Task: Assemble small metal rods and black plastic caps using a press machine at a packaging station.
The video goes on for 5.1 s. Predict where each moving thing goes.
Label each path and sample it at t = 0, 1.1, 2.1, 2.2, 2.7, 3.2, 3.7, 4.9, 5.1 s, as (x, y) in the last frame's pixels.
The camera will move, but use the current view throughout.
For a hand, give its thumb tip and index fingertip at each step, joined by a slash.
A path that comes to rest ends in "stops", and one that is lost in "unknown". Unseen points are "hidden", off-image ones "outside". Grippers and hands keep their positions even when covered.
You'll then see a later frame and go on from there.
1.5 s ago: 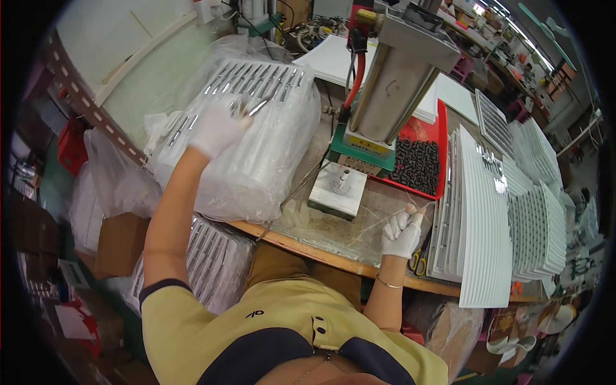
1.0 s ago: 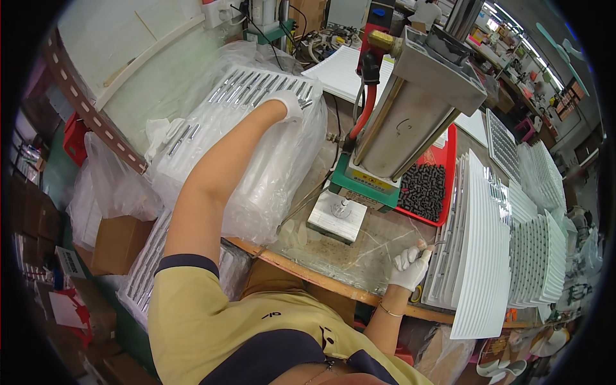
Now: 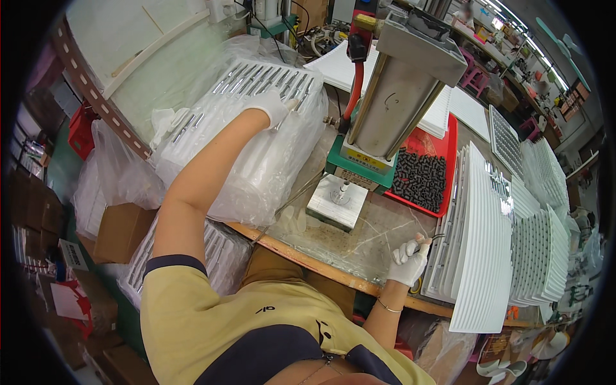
metal tweezers: (431, 239) (423, 238) (423, 198) (422, 197) (420, 180) (417, 194) (399, 233) hidden hidden
bunch of chrome tubes: (292, 108) (272, 112) hidden hidden hidden hidden hidden hidden hidden
bunch of chrome tubes: (188, 126) (188, 126) hidden hidden hidden (190, 112) (370, 227) (460, 259) (456, 261)
left hand: (296, 105)/(273, 101) (271, 117)/(268, 113) (205, 115)/(197, 114) (206, 114)/(198, 113) (199, 113)/(195, 115) (200, 121)/(195, 117) (366, 236)/(367, 225) (453, 258)/(459, 258) (454, 257)/(458, 258)
right hand: (432, 241)/(420, 236) (436, 241)/(418, 233) (428, 205)/(425, 205) (425, 198)/(426, 200) (422, 183)/(425, 189) (423, 201)/(424, 199) (411, 244)/(411, 240) (503, 256)/(509, 265) (502, 256)/(507, 263)

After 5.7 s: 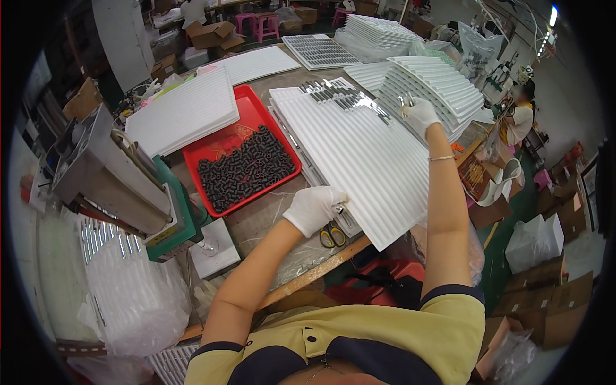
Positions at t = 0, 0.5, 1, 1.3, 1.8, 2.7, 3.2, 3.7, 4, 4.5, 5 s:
metal tweezers: hidden (357, 197) (240, 240) (245, 246) (212, 237) (264, 227) (250, 233) (268, 215) (277, 206) (275, 199) (258, 238)
bunch of chrome tubes: (339, 208) (289, 226) (233, 264) (232, 259) (187, 259) (232, 262) (261, 285) (109, 342) (96, 309) (167, 340) (251, 270)
short chrome sleeves: (406, 100) (328, 211) (232, 247) (251, 254) (220, 236) (264, 240) hidden hidden hidden hidden hidden
left hand: (340, 205)/(346, 200) (296, 233)/(296, 227) (236, 268)/(237, 260) (236, 269)/(226, 260) (194, 262)/(188, 257) (232, 269)/(239, 266) (255, 281)/(269, 286) (115, 329)/(105, 329) (105, 316)/(100, 320) (174, 333)/(189, 319) (247, 270)/(260, 258)
right hand: (403, 107)/(405, 110) (328, 217)/(330, 207) (232, 262)/(234, 252) (236, 262)/(236, 254) (214, 242)/(213, 234) (255, 233)/(247, 222) (256, 223)/(244, 240) (285, 192)/(284, 205) (269, 213)/(278, 216) (267, 202)/(272, 210) (252, 246)/(256, 236)

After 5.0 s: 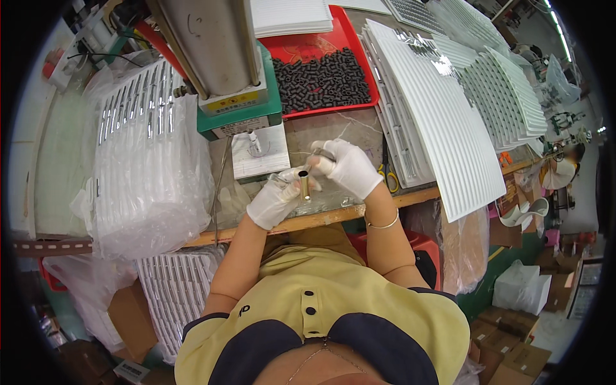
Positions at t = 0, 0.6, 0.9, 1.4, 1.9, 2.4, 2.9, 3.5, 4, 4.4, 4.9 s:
metal tweezers: (321, 153) (355, 107) (349, 113) (310, 166) (328, 144) (298, 166) (265, 139) (318, 155) (331, 143) (346, 119) (359, 98)
bunch of chrome tubes: (303, 184) (278, 179) (281, 174) (285, 182) (278, 183) (266, 178) (227, 158) (285, 178) (297, 201) (83, 195) (91, 189)
short chrome sleeves: hidden (268, 151) (268, 151) (268, 151) (308, 154) (285, 171) hidden hidden hidden hidden hidden
left hand: (302, 183)/(316, 174) (288, 186)/(285, 179) (289, 178)/(285, 173) (294, 186)/(288, 177) (290, 187)/(288, 181) (288, 180)/(276, 169) (240, 163)/(238, 161) (294, 184)/(283, 179) (297, 209)/(290, 204) (91, 193)/(83, 193) (93, 190)/(91, 193)
right hand: (313, 159)/(317, 150) (356, 107)/(363, 113) (357, 114)/(361, 118) (317, 173)/(324, 162) (305, 150)/(305, 152) (285, 183)/(284, 168) (260, 150)/(269, 135) (303, 161)/(299, 158) (339, 136)/(326, 143) (366, 109)/(367, 98) (361, 101)/(365, 103)

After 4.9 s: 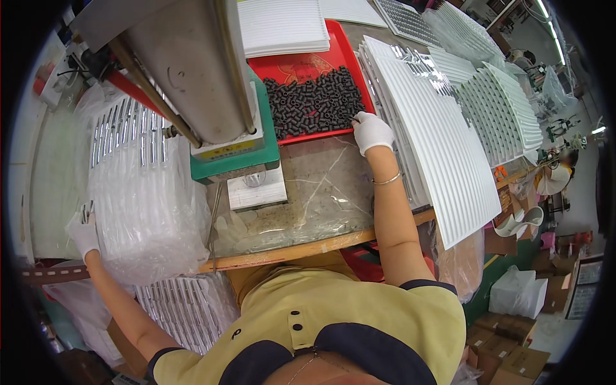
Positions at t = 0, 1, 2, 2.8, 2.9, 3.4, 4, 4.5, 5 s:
metal tweezers: (354, 119) (330, 156) hidden (293, 184) (289, 182) (259, 168) (305, 187) (312, 170) (368, 160)
bunch of chrome tubes: (87, 212) (287, 178) (279, 199) (265, 202) (261, 195) (216, 185) (269, 210) (288, 223) (113, 171)
short chrome sleeve: hidden hidden (431, 83) (284, 188) (276, 189) hidden hidden hidden hidden
left hand: (89, 214)/(86, 216) (296, 187)/(292, 174) (289, 207)/(286, 195) (283, 205)/(273, 192) (275, 202)/(263, 191) (229, 190)/(227, 186) (280, 214)/(269, 212) (298, 233)/(287, 231) (121, 181)/(118, 180)
right hand: (355, 123)/(360, 124) (340, 162)/(340, 159) (431, 90)/(441, 91) (282, 198)/(283, 183) (278, 195)/(281, 182) (256, 184)/(264, 161) (288, 194)/(288, 185) (320, 167)/(295, 174) (377, 158)/(356, 156)

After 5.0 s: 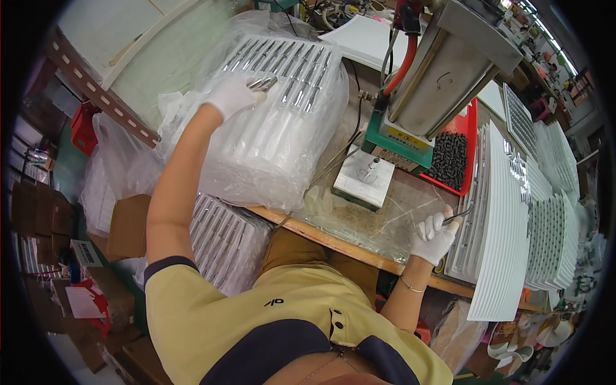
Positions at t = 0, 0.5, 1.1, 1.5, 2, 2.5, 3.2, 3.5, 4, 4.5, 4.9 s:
metal tweezers: (455, 217) (456, 219) (420, 222) (416, 225) stops
plastic-wrapped tray of chrome tubes: (260, 117) (260, 117) (260, 117) (260, 117) (267, 118) (265, 116) (265, 114) (265, 118) (244, 153) (190, 243) (190, 270)
left hand: (264, 97)/(257, 95) (275, 81)/(262, 81) (265, 89)/(268, 87) (264, 100)/(267, 74) (235, 68)/(229, 68) (236, 64)/(234, 65) (240, 70)/(236, 70) (238, 67)/(232, 65) (219, 80)/(214, 74) (144, 169)/(141, 153) (144, 229)/(142, 217)
right hand: (460, 220)/(449, 208) (460, 221)/(449, 210) (418, 233)/(427, 225) (341, 205)/(342, 191) (330, 112)/(340, 117) (339, 93)/(343, 100) (333, 71)/(330, 83) (328, 84)/(336, 83) (319, 107)/(319, 101) (234, 224)/(235, 212) (218, 281)/(219, 279)

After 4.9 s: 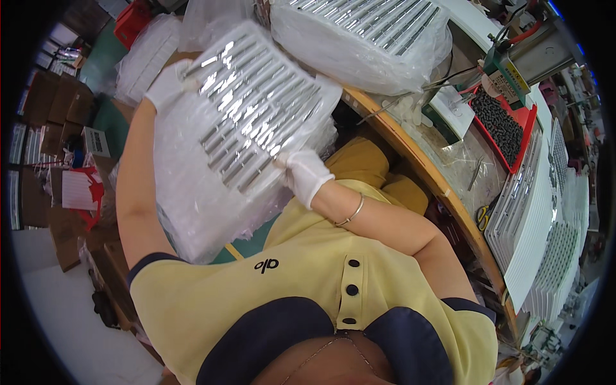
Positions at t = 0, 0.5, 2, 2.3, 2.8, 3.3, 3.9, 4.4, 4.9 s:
metal tweezers: (475, 174) (475, 174) (475, 174) (475, 174) (475, 174) (472, 169) (492, 138) (497, 139) (497, 142)
plastic-wrapped tray of chrome tubes: (236, 144) (245, 149) (250, 137) (260, 127) stops
chrome tube: hidden hidden hidden hidden hidden (399, 52) (416, 81) (440, 134) (452, 126)
left hand: (199, 83)/(201, 72) (219, 105)/(220, 94) (318, 126)/(310, 96) (317, 121)/(312, 95) (349, 16)/(351, 7) (399, 61)/(388, 52) (413, 82)/(420, 72) (436, 138)/(440, 131) (452, 132)/(450, 126)
right hand: (276, 157)/(277, 156) (278, 170)/(280, 169) (359, 167)/(353, 164) (386, 172)/(377, 167) (486, 175)/(491, 180) (471, 177)/(475, 180) (492, 144)/(492, 151) (491, 145)/(493, 147) (497, 152)/(494, 153)

